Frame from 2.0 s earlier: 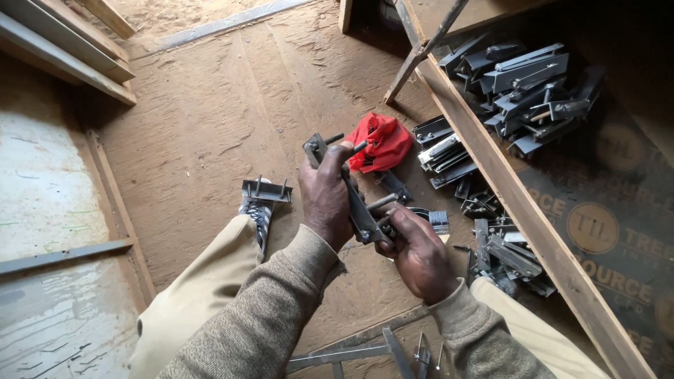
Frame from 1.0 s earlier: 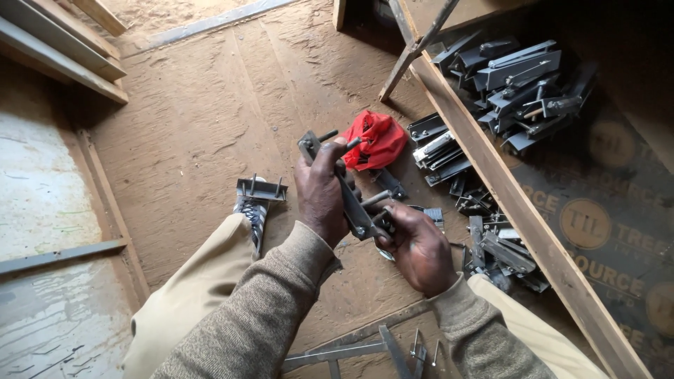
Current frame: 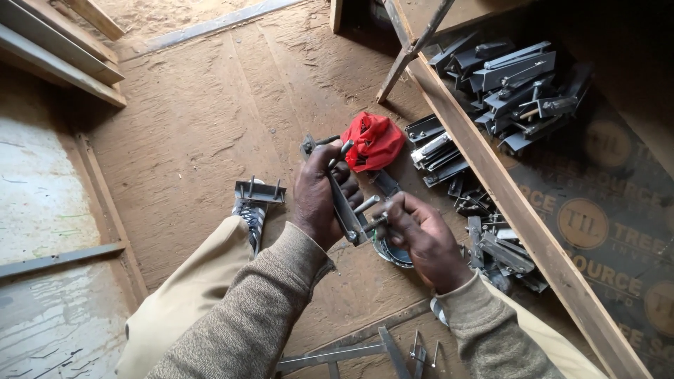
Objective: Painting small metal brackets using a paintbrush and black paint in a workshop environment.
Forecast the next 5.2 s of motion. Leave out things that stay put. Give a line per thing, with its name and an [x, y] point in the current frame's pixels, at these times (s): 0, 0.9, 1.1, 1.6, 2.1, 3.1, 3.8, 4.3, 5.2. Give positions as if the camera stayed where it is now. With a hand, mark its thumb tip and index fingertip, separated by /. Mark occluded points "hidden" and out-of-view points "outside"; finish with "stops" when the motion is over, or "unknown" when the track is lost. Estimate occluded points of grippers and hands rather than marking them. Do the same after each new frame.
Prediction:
metal angle bracket with holes: [337, 195] [336, 194] [331, 189] [321, 190] [293, 211] [283, 235] [306, 239] [351, 247] [373, 209]
flat metal bar with two bolts: [340, 200] [340, 201] [338, 199] [328, 196] [300, 218] [303, 242] [314, 245] [355, 251] [361, 209]
flat metal bar with two bolts: [345, 189] [346, 190] [341, 186] [325, 186] [293, 201] [284, 222] [307, 232] [355, 242] [378, 210]
left hand: [345, 147]/[339, 164] [344, 145]/[336, 164] [336, 141]/[331, 159] [319, 137]/[316, 154] [289, 150]/[287, 170] [302, 215]/[310, 228] [301, 184]/[301, 201] [346, 182]/[345, 197] [346, 154]/[375, 175]
right hand: [389, 208]/[379, 215] [403, 194]/[390, 202] [414, 190]/[402, 196] [461, 180]/[440, 195] [359, 206]/[372, 210] [382, 213]/[401, 214] [354, 243]/[366, 242] [316, 290]/[325, 285] [448, 226]/[438, 220]

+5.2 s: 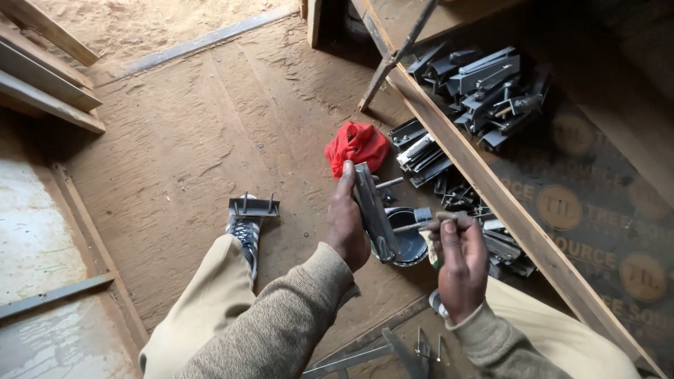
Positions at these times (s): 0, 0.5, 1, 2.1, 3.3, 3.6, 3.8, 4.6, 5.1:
metal angle bracket with holes: [377, 213] [406, 203] [395, 190] [501, 202] [617, 204] [589, 212] [574, 215] [484, 321] [449, 243]
flat metal bar with two bolts: [365, 214] [425, 200] [512, 197] [546, 192] outside [642, 205] [621, 208] [579, 228] [592, 241]
flat metal bar with two bolts: [383, 213] [400, 212] [397, 197] [357, 160] [560, 208] stops
left hand: [348, 163]/[375, 181] [416, 198]/[410, 173] [396, 178]/[392, 159] [372, 163]/[368, 150] [520, 195]/[522, 209] [584, 197]/[584, 195] [586, 223]/[577, 224] [474, 330]/[466, 350] [451, 274]/[438, 270]
right hand: [448, 222]/[438, 218] [421, 210]/[428, 189] [504, 192]/[496, 182] [502, 191]/[510, 194] [625, 193]/[620, 199] [597, 206]/[593, 206] [581, 213]/[578, 213] [570, 231]/[579, 226] [493, 215]/[499, 207]

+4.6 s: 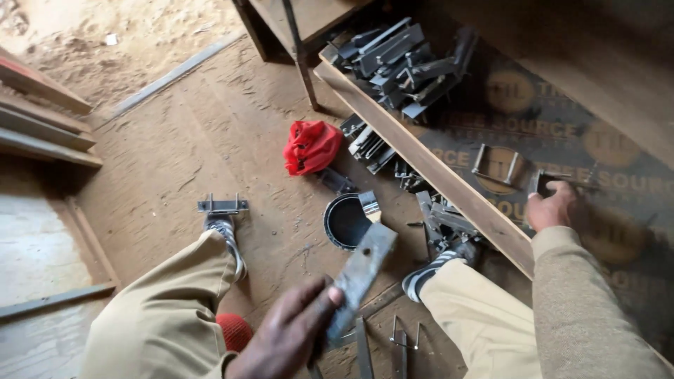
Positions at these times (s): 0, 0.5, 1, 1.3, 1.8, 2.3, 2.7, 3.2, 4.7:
metal angle bracket with holes: [355, 282] [342, 214] [295, 213] [279, 201] [280, 201] [293, 200] [300, 199] [305, 197] [324, 193]
paintbrush with green-tipped handle: [372, 211] [372, 211] [380, 216] [366, 214] [353, 219] [353, 223] [368, 222] [392, 216] [351, 195]
left hand: [340, 291]/[336, 311] [340, 243]/[337, 241] [288, 220]/[283, 229] [277, 209]/[273, 215] [273, 202]/[273, 214] [278, 203]/[283, 214] [282, 204]/[288, 212] [288, 200]/[292, 207] [306, 196]/[309, 201]
right hand: [535, 193]/[547, 186] [431, 186]/[435, 177] [389, 240]/[394, 241] [386, 224]/[387, 229] [360, 226]/[364, 222] [359, 231]/[362, 227] [396, 228]/[392, 230] [432, 212]/[423, 221] [399, 184]/[388, 194]

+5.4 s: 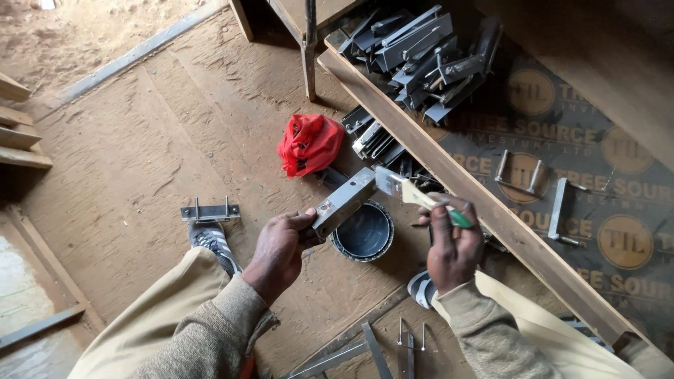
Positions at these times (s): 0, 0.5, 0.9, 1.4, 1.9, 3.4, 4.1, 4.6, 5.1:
metal angle bracket with holes: [343, 203] [337, 187] [341, 192] [342, 191] [347, 189] [351, 203] stops
paintbrush with green-tipped handle: [415, 196] [355, 249] [401, 205] [388, 223] [368, 233] [396, 216] [409, 205] [377, 230] [388, 223]
left hand: [315, 210]/[318, 219] [306, 205]/[311, 205] [313, 209]/[317, 208] [312, 204]/[312, 204] [312, 207]/[317, 203] [326, 211]/[325, 224] [329, 207]/[326, 222] [323, 206]/[320, 219] [326, 208]/[326, 220]
right hand: [439, 204]/[430, 196] [384, 270]/[373, 257] [414, 229]/[416, 220] [412, 237]/[402, 229] [397, 244]/[386, 240] [402, 228]/[399, 225] [437, 204]/[423, 207] [393, 245]/[387, 239] [404, 234]/[398, 231]

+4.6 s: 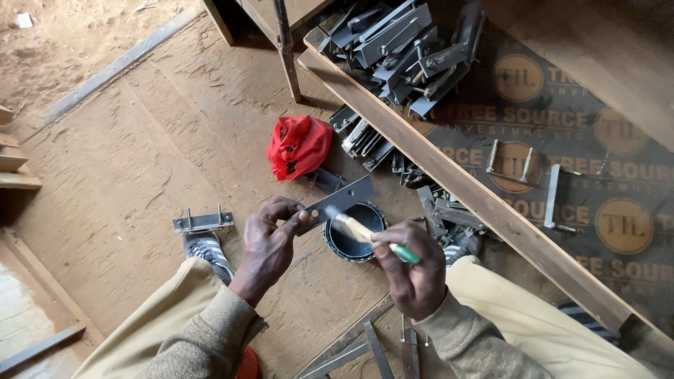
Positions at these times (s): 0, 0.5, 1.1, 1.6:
paintbrush with green-tipped handle: [363, 233] [375, 224] [380, 231] [382, 216]
right hand: [380, 247]/[375, 241] [391, 234]/[386, 232] [404, 229]/[393, 232] [407, 218]/[394, 220]

